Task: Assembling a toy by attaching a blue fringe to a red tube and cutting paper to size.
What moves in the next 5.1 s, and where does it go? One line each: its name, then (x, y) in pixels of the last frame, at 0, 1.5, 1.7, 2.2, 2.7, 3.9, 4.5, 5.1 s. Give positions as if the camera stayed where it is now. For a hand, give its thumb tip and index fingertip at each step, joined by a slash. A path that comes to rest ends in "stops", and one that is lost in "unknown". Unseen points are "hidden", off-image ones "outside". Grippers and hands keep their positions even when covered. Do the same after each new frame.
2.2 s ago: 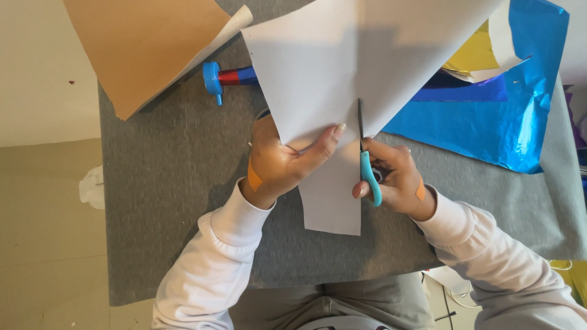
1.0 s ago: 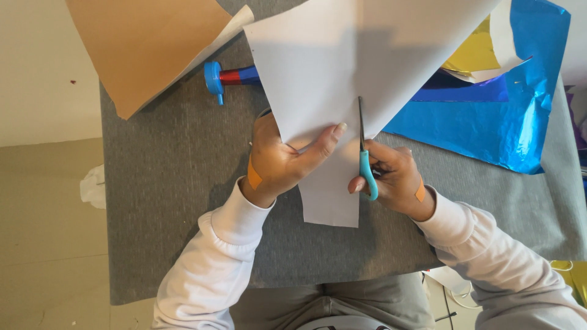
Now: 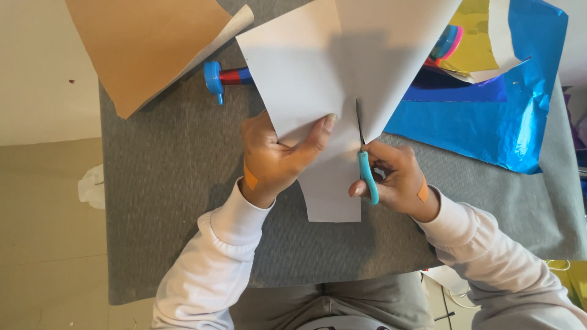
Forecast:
teal-handled scissors: (363, 156) (420, 148) (491, 126) (539, 211) (348, 143) (361, 151) stops
large dark blue foil sheet with white back: (390, 53) (352, 55) (410, 47) (477, 65) (370, 98) (398, 82) (393, 84) (393, 85)
blue foil strip with white back: (312, 112) (292, 101) (335, 97) (385, 88) (303, 132) (312, 130) stops
left hand: (332, 119)/(320, 119) (315, 101)/(306, 94) (348, 99)/(348, 90) (395, 56)/(400, 40) (309, 100)/(300, 94) (333, 138)/(335, 123) (334, 137)/(331, 128) (334, 136)/(331, 130)
right hand: (354, 190)/(360, 167) (385, 183)/(385, 134) (450, 149)/(452, 100) (470, 222)/(513, 162) (346, 154)/(337, 160) (354, 178)/(347, 166) (356, 178)/(354, 170) (356, 176)/(353, 167)

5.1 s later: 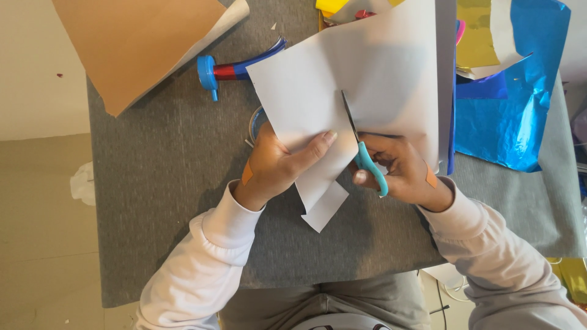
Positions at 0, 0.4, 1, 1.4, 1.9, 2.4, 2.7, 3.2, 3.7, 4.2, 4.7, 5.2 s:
large dark blue foil sheet with white back: (394, 82) (394, 83) (394, 85) (396, 86) (398, 86) (405, 89) (403, 89) (394, 93) (416, 102) stops
blue foil strip with white back: (307, 128) (307, 129) (314, 131) (313, 132) (313, 132) (318, 132) (318, 132) (310, 147) (319, 161) (320, 162) (322, 164) (325, 165)
left hand: (333, 136)/(330, 129) (333, 137)/(332, 130) (340, 140)/(334, 132) (340, 143)/(336, 129) (341, 142)/(336, 130) (342, 146)/(334, 136) (340, 144)/(332, 135) (323, 125)/(304, 108) (330, 124)/(317, 127) (326, 126)/(316, 125) (334, 124)/(322, 126) (338, 127)/(325, 130)
right hand: (355, 176)/(352, 166) (354, 174)/(349, 162) (354, 177)/(348, 161) (356, 176)/(349, 158) (354, 175)/(348, 159) (356, 173)/(349, 157) (355, 173)/(351, 155) (344, 184)/(341, 163) (350, 189)/(344, 174) (345, 187)/(344, 175) (344, 185)/(342, 171) (343, 180)/(346, 173)

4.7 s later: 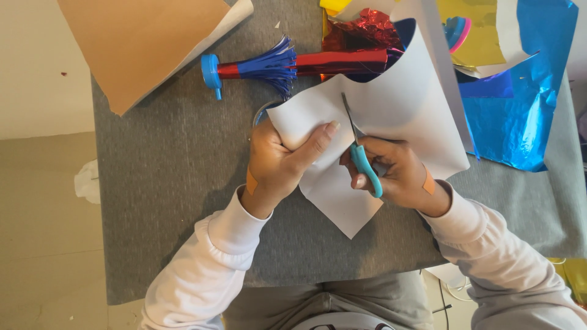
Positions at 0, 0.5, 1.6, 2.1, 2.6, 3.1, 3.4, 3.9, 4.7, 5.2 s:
teal-handled scissors: (358, 149) (359, 149) (365, 136) (354, 131) (358, 139) stops
large dark blue foil sheet with white back: (417, 103) (417, 103) (424, 105) (424, 105) (420, 95) (472, 65) (499, 35) (460, 75) stops
blue foil strip with white back: (326, 162) (328, 163) (329, 161) (301, 134) (284, 128) (300, 129) (311, 127) (306, 130) (321, 106) (333, 147)
left hand: (338, 122)/(326, 124) (342, 126)/(329, 128) (342, 127)/(331, 120) (289, 89)/(272, 77) (269, 80)/(264, 72) (288, 92)/(276, 67) (293, 96)/(283, 65) (286, 89)/(278, 69) (297, 110)/(303, 82) (332, 135)/(333, 121)
right hand: (347, 183)/(345, 169) (346, 179)/(349, 172) (353, 165)/(355, 154) (352, 149)/(366, 133) (403, 97)/(412, 78) (475, 75)/(517, 51) (454, 66)/(477, 35) (339, 154)/(326, 153) (328, 121)/(350, 139) (340, 123)/(360, 84)

